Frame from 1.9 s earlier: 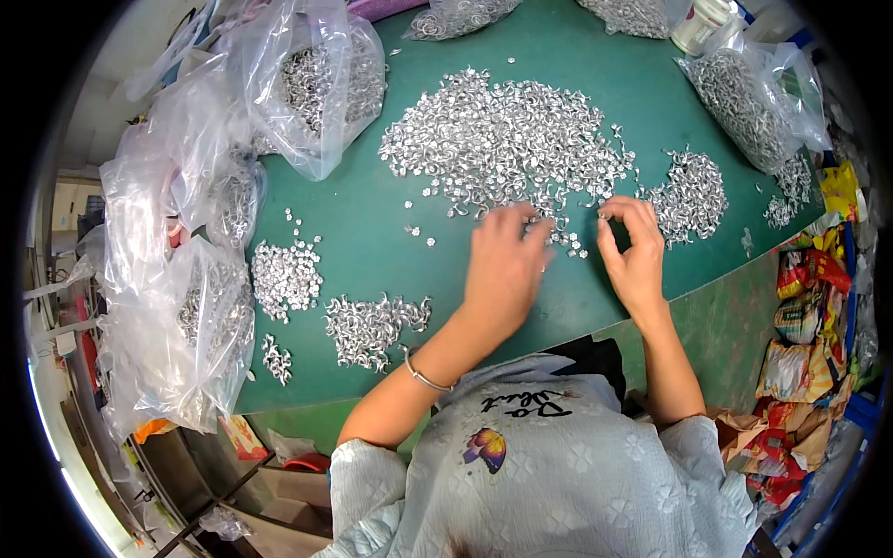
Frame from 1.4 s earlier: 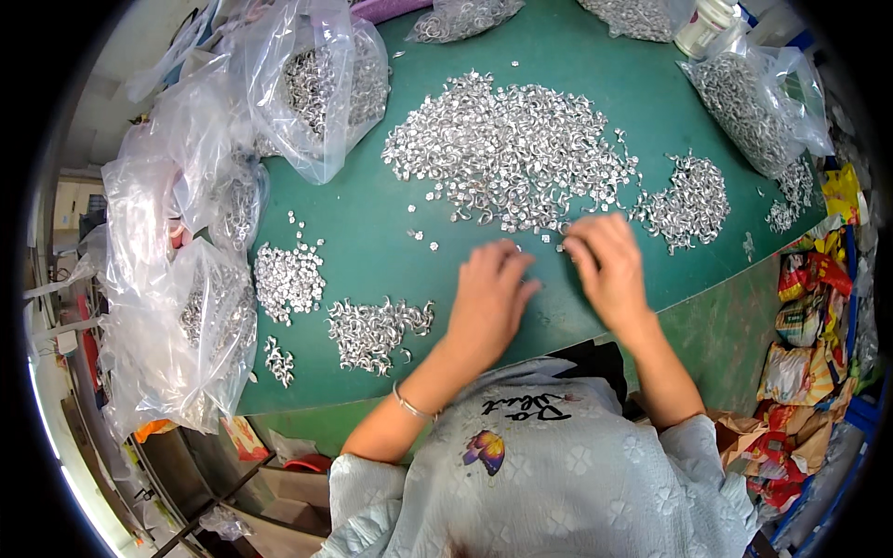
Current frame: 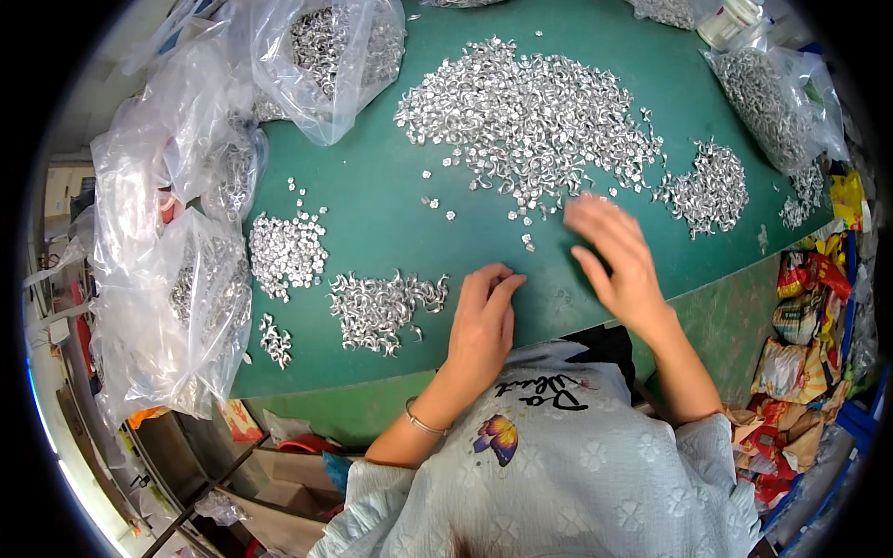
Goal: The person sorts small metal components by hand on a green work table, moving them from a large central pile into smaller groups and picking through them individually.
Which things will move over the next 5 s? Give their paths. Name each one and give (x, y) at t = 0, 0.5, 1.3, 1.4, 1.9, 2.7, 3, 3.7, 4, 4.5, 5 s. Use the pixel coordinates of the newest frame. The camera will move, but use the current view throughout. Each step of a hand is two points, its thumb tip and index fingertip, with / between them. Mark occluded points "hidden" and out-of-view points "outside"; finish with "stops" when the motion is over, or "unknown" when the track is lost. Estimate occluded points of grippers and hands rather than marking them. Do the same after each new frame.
left hand: (504, 297)/(522, 278) (522, 294)/(534, 278) (521, 291)/(529, 273) (522, 291)/(531, 273) (538, 288)/(551, 267) (606, 234)/(618, 209) (590, 228)/(602, 206) (584, 236)/(597, 210) (551, 250)/(563, 222) (547, 292)/(561, 268) (480, 304)/(481, 286)
right hand: (568, 255)/(561, 219) (584, 258)/(586, 226) (668, 256)/(673, 248) (674, 239)/(680, 232) (656, 217)/(660, 196) (651, 187)/(663, 176) (669, 186)/(682, 178) (683, 158)/(689, 155) (618, 223)/(628, 211) (638, 235)/(639, 216) (614, 221)/(622, 188)

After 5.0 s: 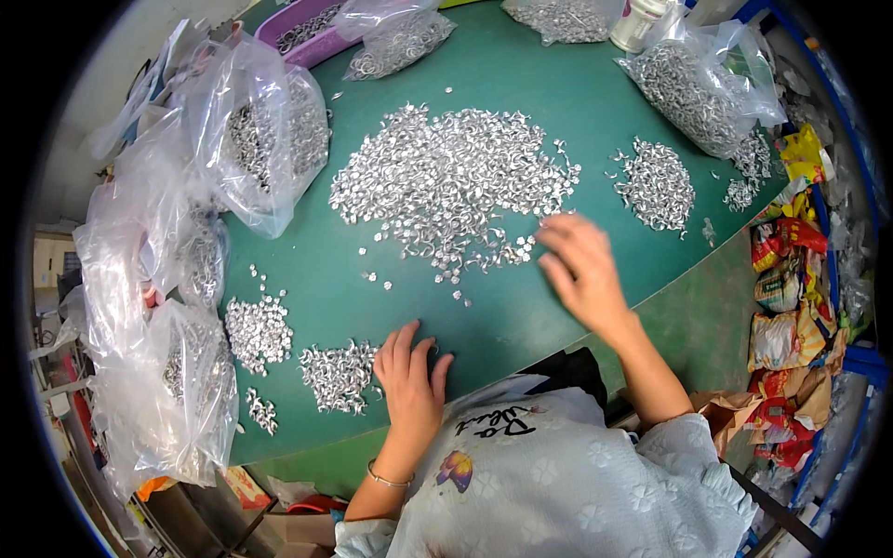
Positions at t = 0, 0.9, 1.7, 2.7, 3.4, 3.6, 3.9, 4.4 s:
bunch of curved silver metal pieces: hidden hidden (508, 300) hidden (483, 291) (501, 298) (495, 305) (485, 317)
left hand: (433, 356)/(430, 341) (441, 275)/(444, 258) (471, 314)/(470, 296) (470, 355)/(463, 334) (474, 326)/(464, 301) (474, 329)/(467, 303) (477, 328)/(472, 290) (470, 335)/(460, 298)
right hand: (545, 256)/(545, 224) (541, 254)/(538, 243) (512, 312)/(512, 292) (486, 316)/(479, 296) (495, 296)/(493, 278) (503, 306)/(502, 291) (507, 289)/(504, 273) (489, 312)/(488, 305)

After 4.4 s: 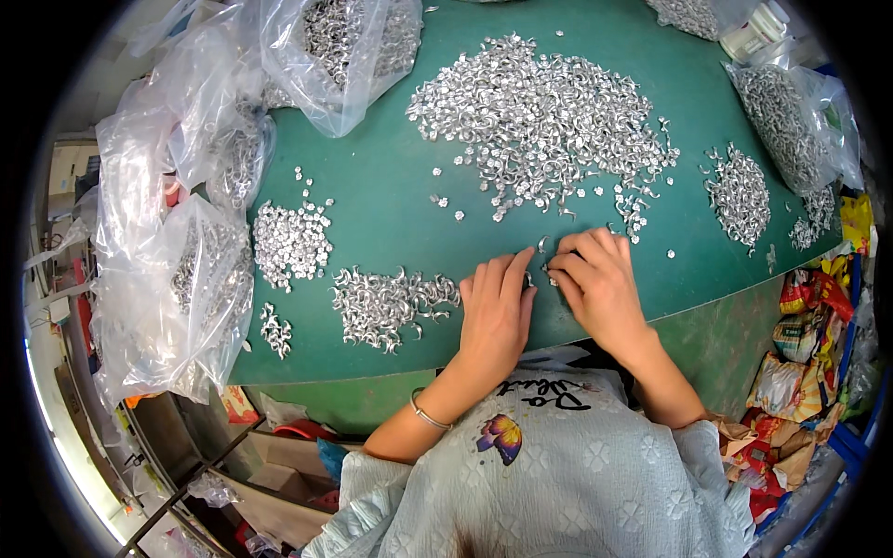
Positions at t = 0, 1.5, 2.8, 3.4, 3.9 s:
bunch of curved silver metal pieces: (551, 276) (622, 254) hidden hidden hidden
left hand: (529, 292)/(531, 249) (512, 294)/(519, 270) (571, 232)/(584, 208) (585, 264)/(594, 237) (571, 277)/(581, 244)
right hand: (556, 272)/(558, 264) (620, 263)/(622, 242) (637, 234)/(642, 209) (634, 243)/(640, 222) (597, 271)/(598, 247)

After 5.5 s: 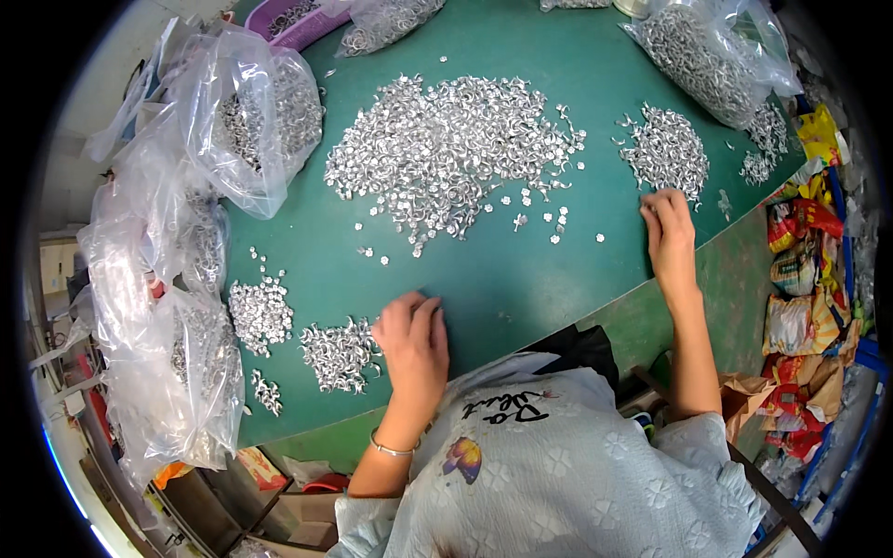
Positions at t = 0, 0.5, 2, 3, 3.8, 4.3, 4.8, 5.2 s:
left hand: (436, 317)/(433, 301) (433, 319)/(423, 294) (511, 255)/(520, 230) (496, 240)/(502, 200) (535, 231)/(541, 201) (528, 230)/(533, 198) (498, 236)/(504, 196) (471, 282)/(472, 243)
right hand: (643, 211)/(645, 200) (587, 193)/(590, 187) (584, 194)/(574, 181) (545, 239)/(534, 201) (605, 169)/(609, 159) (746, 158)/(749, 154) (519, 237)/(520, 180) (535, 267)/(518, 234)

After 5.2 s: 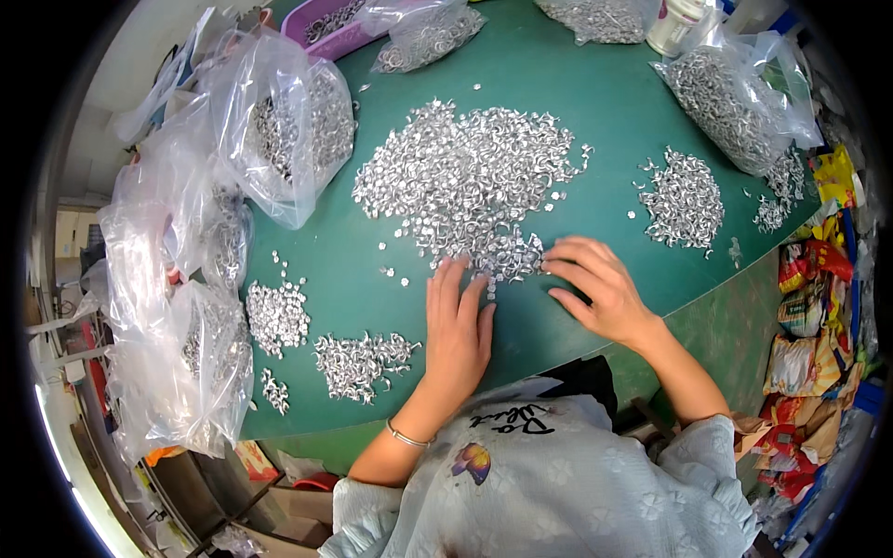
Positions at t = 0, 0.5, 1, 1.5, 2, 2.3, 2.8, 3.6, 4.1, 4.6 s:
bunch of curved silver metal pieces: hidden hidden (538, 237) (591, 265) (565, 244) (587, 252) (555, 267) (602, 274) (626, 266) (647, 260)
left hand: (485, 308)/(490, 271) (513, 325)/(525, 298) (518, 332)/(530, 307) (516, 334)/(532, 304) (523, 286)/(524, 266) (525, 273)/(523, 265) (522, 307)/(529, 294) (509, 314)/(513, 301) (501, 321)/(505, 308) (501, 319)/(505, 309)
right hand: (547, 300)/(535, 267) (549, 246)/(552, 230) (539, 241)/(542, 228) (587, 270)/(587, 257) (568, 244)/(570, 239) (595, 247)/(599, 241) (560, 281)/(563, 270) (585, 280)/(599, 260) (601, 238)/(606, 224) (639, 262)/(650, 260)

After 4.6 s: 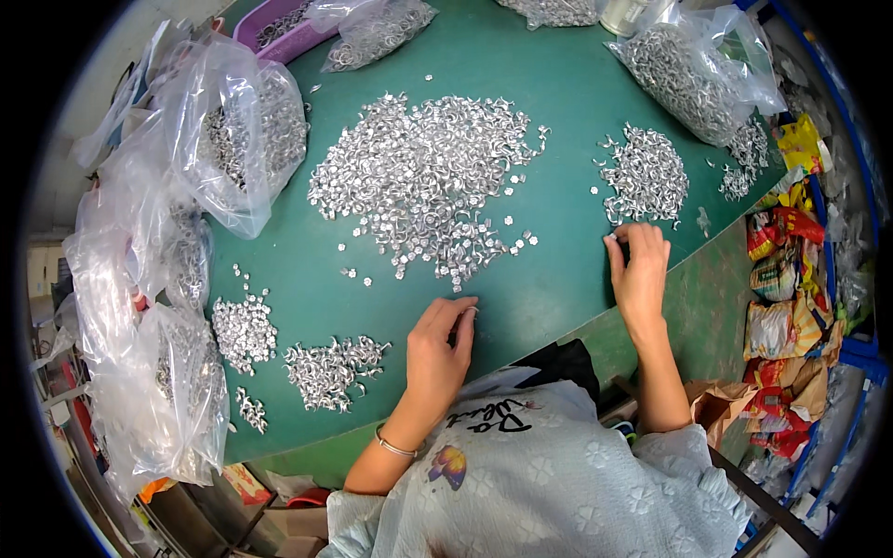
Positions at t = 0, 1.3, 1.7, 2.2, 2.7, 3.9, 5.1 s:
left hand: (470, 311)/(473, 300) (494, 318)/(502, 306) (474, 319)/(480, 306) (446, 325)/(453, 309) (424, 336)/(431, 324) (406, 352)/(408, 336) (413, 357)/(414, 342)
right hand: (606, 240)/(617, 237) (504, 266)/(494, 253) (502, 270)/(493, 257) (514, 286)/(514, 276) (508, 230)/(510, 222) (563, 262)/(565, 254) (602, 230)/(607, 222)

